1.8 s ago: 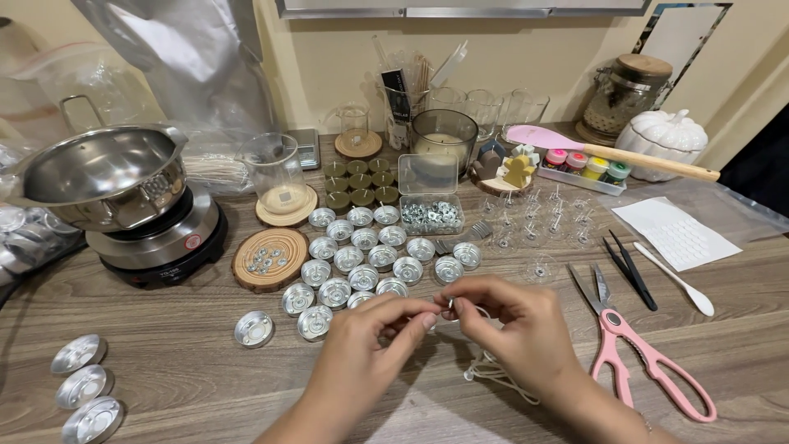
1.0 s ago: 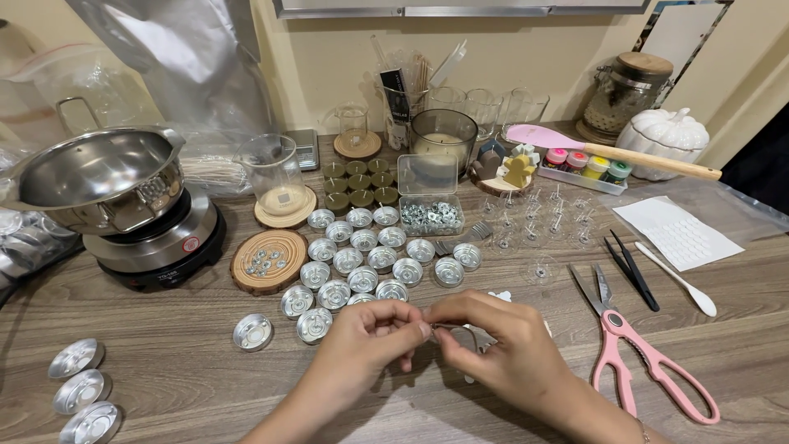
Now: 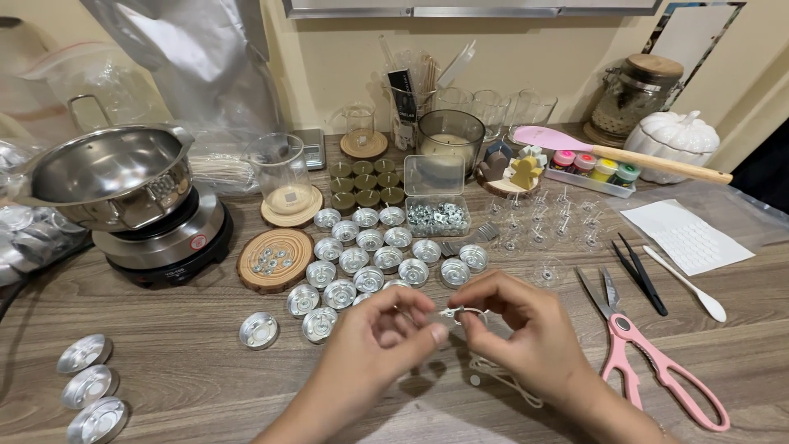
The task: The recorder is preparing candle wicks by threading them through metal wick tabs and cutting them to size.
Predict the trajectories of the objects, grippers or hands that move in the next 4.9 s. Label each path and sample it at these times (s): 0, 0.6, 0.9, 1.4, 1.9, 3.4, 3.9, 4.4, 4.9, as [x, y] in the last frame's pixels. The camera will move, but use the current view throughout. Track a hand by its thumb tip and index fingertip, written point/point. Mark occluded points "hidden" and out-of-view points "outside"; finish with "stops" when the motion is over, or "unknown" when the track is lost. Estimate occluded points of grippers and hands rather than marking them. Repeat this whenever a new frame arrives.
pink-handled scissors: [636, 345] [636, 345] [636, 345] [636, 345] [636, 345] hidden [456, 374] stops
bundle of white wick string: [499, 372] [496, 369] [501, 371] [498, 367] [505, 365] [499, 361] [492, 361] stops
small metal wick tab: [457, 314] [444, 316] [447, 314] [444, 313] [440, 318] [434, 295] [425, 295] stops
left hand: [439, 333]/[436, 315] [430, 331]/[431, 316] [429, 326]/[432, 302] [431, 332]/[438, 312] [428, 330]/[434, 317] [426, 309]/[430, 296] [418, 308]/[421, 295] [423, 312]/[426, 299] [425, 308]/[429, 298]
right hand: [465, 325]/[455, 305] [455, 334]/[446, 299] [457, 328]/[449, 305] [456, 325]/[454, 294] [548, 339]/[552, 308] unknown

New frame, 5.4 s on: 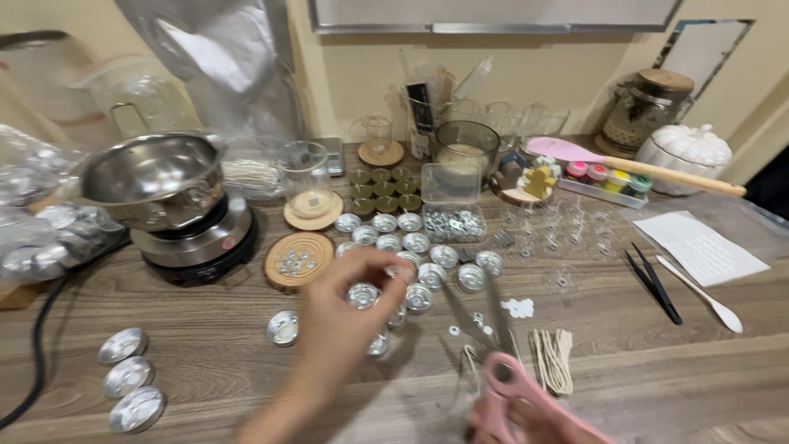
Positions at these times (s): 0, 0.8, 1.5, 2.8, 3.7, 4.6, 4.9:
pink-handled scissors: [507, 380] [575, 368] [646, 356] stops
bundle of white wick string: [475, 363] [475, 363] [475, 363] [528, 345] [536, 331] [538, 325] [538, 324]
left hand: [403, 276]/[404, 269] [301, 245]/[294, 227] [397, 266]/[396, 244] [473, 348]/[478, 332] [474, 347]/[472, 338] [459, 326]/[456, 326] [459, 326]/[457, 324]

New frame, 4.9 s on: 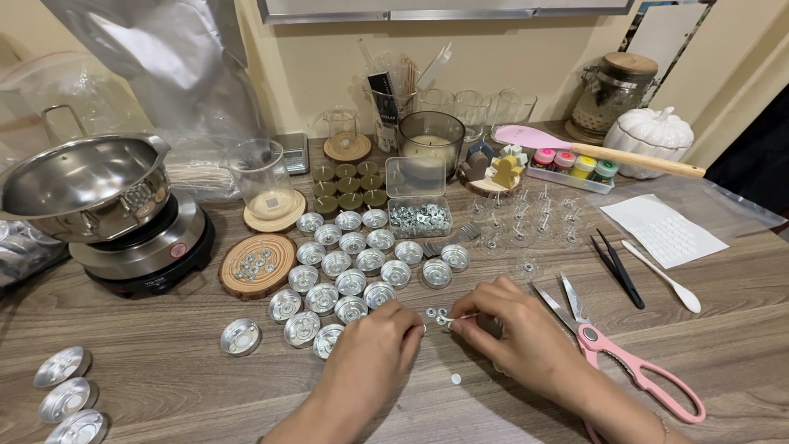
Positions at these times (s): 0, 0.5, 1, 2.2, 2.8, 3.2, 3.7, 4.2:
bundle of white wick string: [488, 329] [492, 341] [491, 345] [491, 346] [493, 342] [480, 386] [492, 387] [483, 383]
small metal wick tab: [424, 328] [435, 322] [439, 324] [444, 333] [440, 321] [440, 323] stops
left hand: [418, 331]/[418, 328] [427, 329]/[437, 326] [431, 329]/[439, 326] [436, 346]/[440, 329] [431, 337]/[433, 320] [434, 339]/[434, 321] [432, 341]/[436, 324] [430, 339]/[432, 318]
right hand: [458, 330]/[458, 317] [459, 333]/[458, 316] [457, 335]/[455, 313] [452, 335]/[449, 336] [456, 331]/[452, 312] [457, 331]/[449, 315] [448, 335]/[443, 332] [447, 331]/[447, 325]

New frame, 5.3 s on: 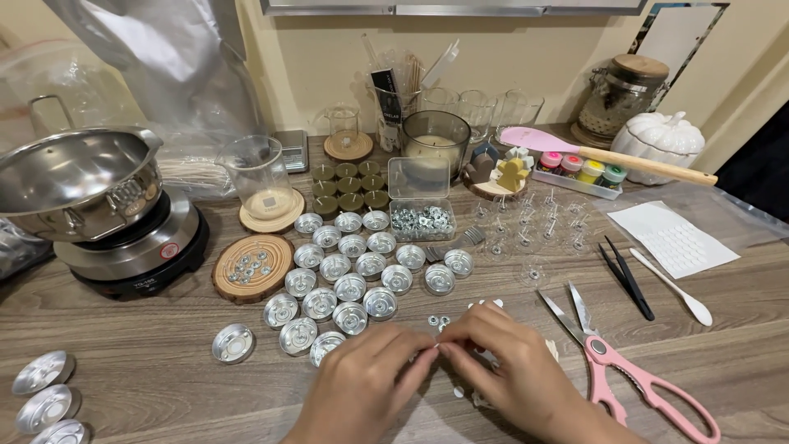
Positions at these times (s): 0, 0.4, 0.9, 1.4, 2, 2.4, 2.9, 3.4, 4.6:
bundle of white wick string: [483, 390] [483, 382] [484, 394] [487, 390] [490, 381] [487, 365] [487, 403] [491, 402] [479, 397]
small metal wick tab: hidden hidden hidden hidden [420, 328] [431, 336] [437, 336] [438, 333] [445, 337]
left hand: [428, 357]/[425, 340] [422, 354]/[426, 339] [427, 354]/[428, 337] [413, 364]/[410, 357] [412, 332]/[425, 333] [423, 338]/[435, 337] [430, 351]/[436, 336] [427, 348]/[433, 326] [428, 361]/[432, 317]
right hand: [445, 352]/[446, 341] [445, 352]/[447, 340] [446, 349]/[446, 335] [457, 339]/[457, 326] [454, 343]/[457, 330] [452, 344]/[454, 333] [450, 343]/[449, 334] [447, 348]/[438, 326] [453, 351]/[448, 320]

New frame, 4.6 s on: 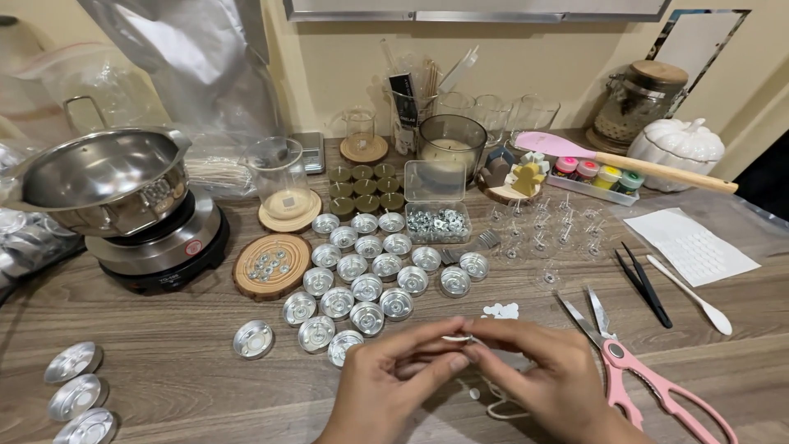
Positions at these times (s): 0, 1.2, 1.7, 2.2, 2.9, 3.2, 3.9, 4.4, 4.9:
pink-handled scissors: [629, 368] [629, 368] [629, 368] [629, 368] [638, 380] [699, 386] [470, 408] [449, 383] [454, 369]
bundle of white wick string: [504, 400] [505, 394] [504, 389] [516, 379] [516, 391] [520, 395] [494, 371] [491, 367] [492, 360]
small metal wick tab: [470, 339] [466, 343] [467, 342] [464, 342] [461, 345] [453, 344] [412, 314] [421, 320] [420, 313]
left hand: [454, 363]/[458, 319] [450, 354]/[454, 335] [451, 354]/[456, 337] [449, 352]/[456, 340] [448, 358]/[455, 341] [443, 352]/[449, 344] [403, 323]/[409, 313] [413, 331]/[418, 319] [413, 330]/[417, 318]
right hand: [478, 353]/[472, 323] [478, 357]/[469, 329] [479, 357]/[471, 332] [491, 358]/[480, 322] [648, 429]/[676, 366] [711, 428]/[733, 368] outside/[472, 421] [441, 421]/[443, 394] [444, 412]/[451, 388]

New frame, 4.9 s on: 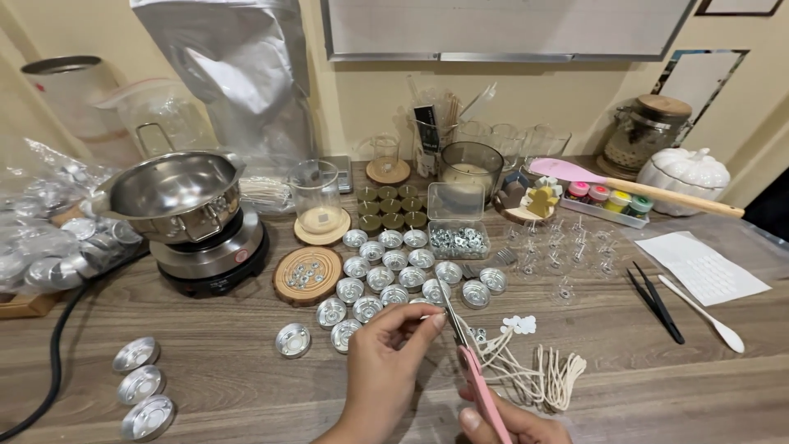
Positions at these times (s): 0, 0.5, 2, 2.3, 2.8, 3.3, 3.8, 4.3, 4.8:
pink-handled scissors: [473, 368] hidden [666, 364] [667, 362] [632, 368] stops
bundle of white wick string: [508, 363] [506, 383] [506, 383] [506, 383] [506, 383] [493, 385] [500, 379] [509, 393] [499, 367]
small metal wick tab: hidden hidden hidden [487, 327] [492, 353] [446, 320] [440, 314] [449, 346] [458, 378]
left hand: [439, 326]/[443, 317] [341, 252]/[336, 249] [477, 331]/[476, 326] [444, 335]/[465, 325] [479, 359]/[481, 345] [429, 321]/[442, 308] [424, 314]/[437, 304] [434, 335]/[442, 320] [445, 349]/[444, 333]

